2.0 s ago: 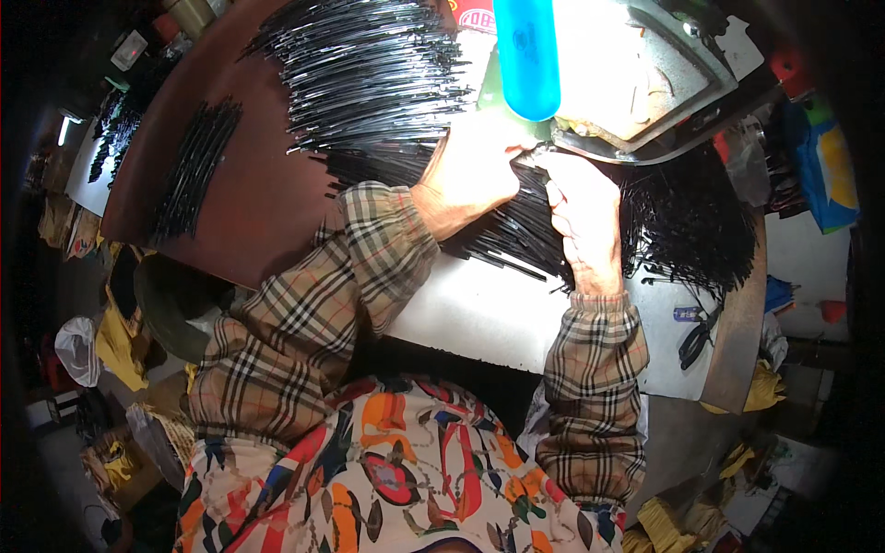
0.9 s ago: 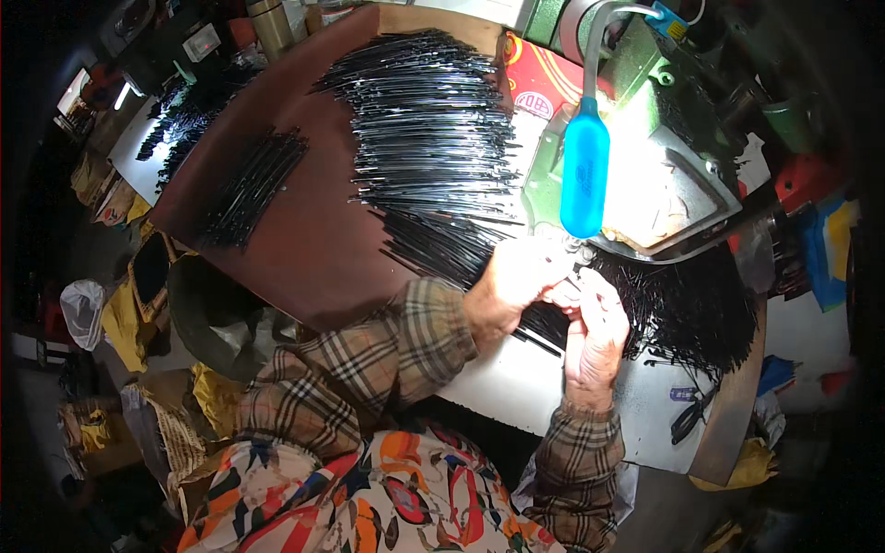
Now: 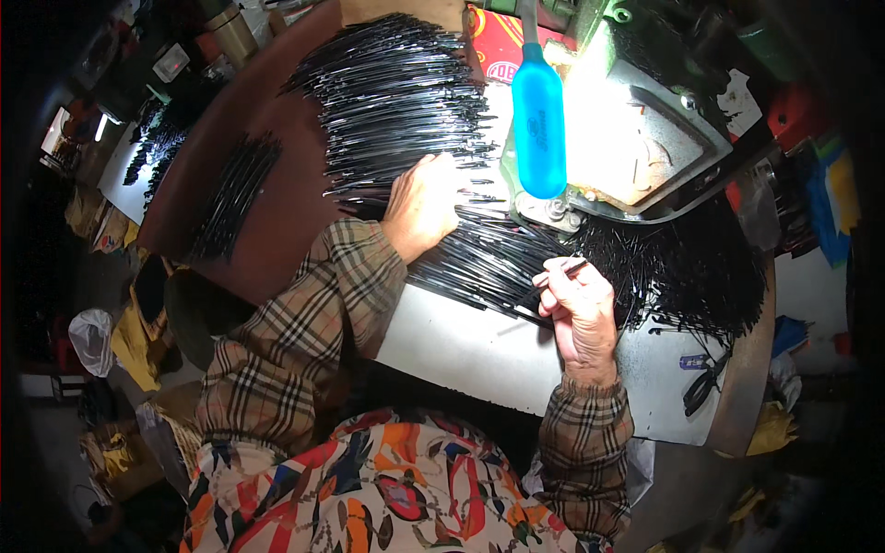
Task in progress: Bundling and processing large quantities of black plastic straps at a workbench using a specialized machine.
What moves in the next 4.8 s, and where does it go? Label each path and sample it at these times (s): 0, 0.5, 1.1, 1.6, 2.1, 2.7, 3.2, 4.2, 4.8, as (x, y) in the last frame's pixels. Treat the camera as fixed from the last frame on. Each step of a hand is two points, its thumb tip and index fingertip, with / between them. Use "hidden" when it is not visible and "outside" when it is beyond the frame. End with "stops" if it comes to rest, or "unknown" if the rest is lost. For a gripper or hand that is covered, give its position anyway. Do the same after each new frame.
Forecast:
short black strip: (559, 274) (540, 289) (530, 276) (538, 265) (543, 261) (548, 255) (553, 248) (550, 242) (573, 226)
long black strap: hidden (440, 202) (459, 208) (488, 207) (495, 210) (495, 207) (494, 207) (498, 205) (498, 217)
left hand: (456, 196)/(470, 184) (439, 193)/(448, 185) (476, 216)/(481, 200) (534, 225)/(536, 220) (530, 229)/(533, 233) (541, 224)/(542, 221) (525, 235)/(536, 211) (526, 229)/(539, 210) (515, 215)/(514, 218)
right hand: (554, 275)/(554, 270) (542, 268)/(533, 263) (526, 243)/(519, 242) (547, 232)/(540, 240) (548, 233)/(537, 237) (549, 236)/(546, 229) (558, 218)/(551, 223) (559, 224)/(548, 228) (577, 227)/(572, 222)

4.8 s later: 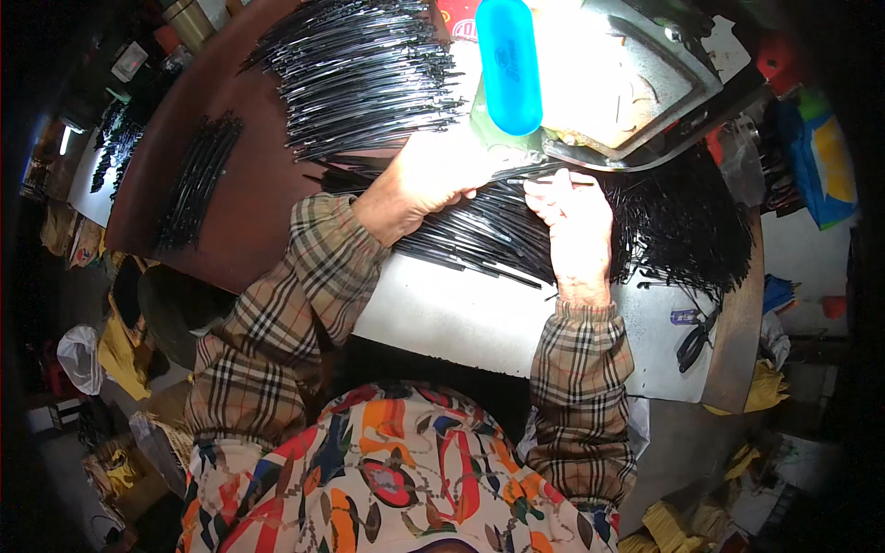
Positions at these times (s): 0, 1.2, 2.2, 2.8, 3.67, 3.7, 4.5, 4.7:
short black strip: (556, 181) (581, 167) (499, 249) (454, 249) (449, 255) (449, 256) (476, 257) (477, 240)
long black strap: (477, 173) (485, 153) (496, 239) (465, 257) (449, 237) (450, 237) (472, 237) (470, 230)
thin black rod: hidden hidden (686, 291) (686, 291) (679, 294) (678, 294) (542, 280) (525, 270)
left hand: (495, 169)/(494, 173) (525, 134)/(514, 148) (447, 203)/(454, 189) (424, 220)/(426, 218) (467, 181)/(473, 174) (470, 184)/(475, 177) (519, 203)/(519, 190) (515, 198)/(515, 190)
right hand: (560, 182)/(555, 178) (580, 167)/(576, 159) (549, 305)/(554, 293) outside (661, 291)/(665, 286) (658, 289)/(662, 284) (539, 200)/(531, 195) (538, 184)/(533, 185)

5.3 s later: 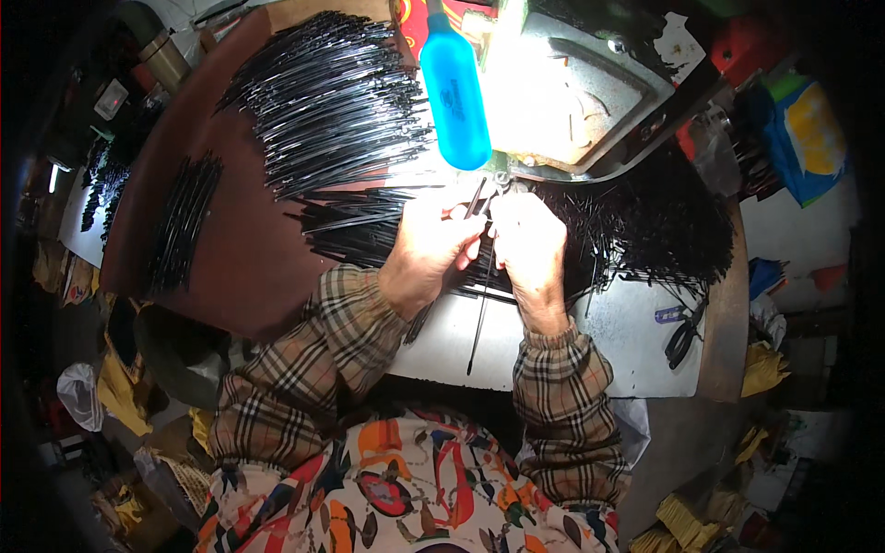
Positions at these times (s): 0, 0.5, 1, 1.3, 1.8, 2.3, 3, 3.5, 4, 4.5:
short black strip: (452, 270) (450, 277) (461, 264) (462, 272) (460, 255) (449, 247) (452, 253) (459, 256) (468, 249) (476, 253)
long black strap: (448, 257) (450, 261) (460, 247) (458, 250) (447, 246) (436, 239) (440, 243) (449, 243) (460, 235) (466, 238)
thin black rod: (485, 290) (483, 293) (489, 279) (497, 284) (503, 282) (478, 274) (472, 280) (468, 276) (474, 264) (488, 272)
left hand: (487, 222)/(482, 227) (490, 224)/(485, 229) (505, 207)/(500, 211) (501, 208)/(503, 209) (452, 273)/(453, 277) (442, 261)/(442, 263) (448, 265)/(450, 266) (458, 270)/(460, 268) (472, 253)/(472, 256) (478, 251)/(486, 255)
right hand: (500, 207)/(495, 212) (501, 212)/(493, 208) (517, 195)/(501, 191) (514, 199)/(501, 192) (522, 184)/(507, 193) (517, 197)/(506, 193) (511, 217)/(506, 200) (507, 203)/(498, 192) (517, 190)/(500, 184) (519, 189)/(500, 189)

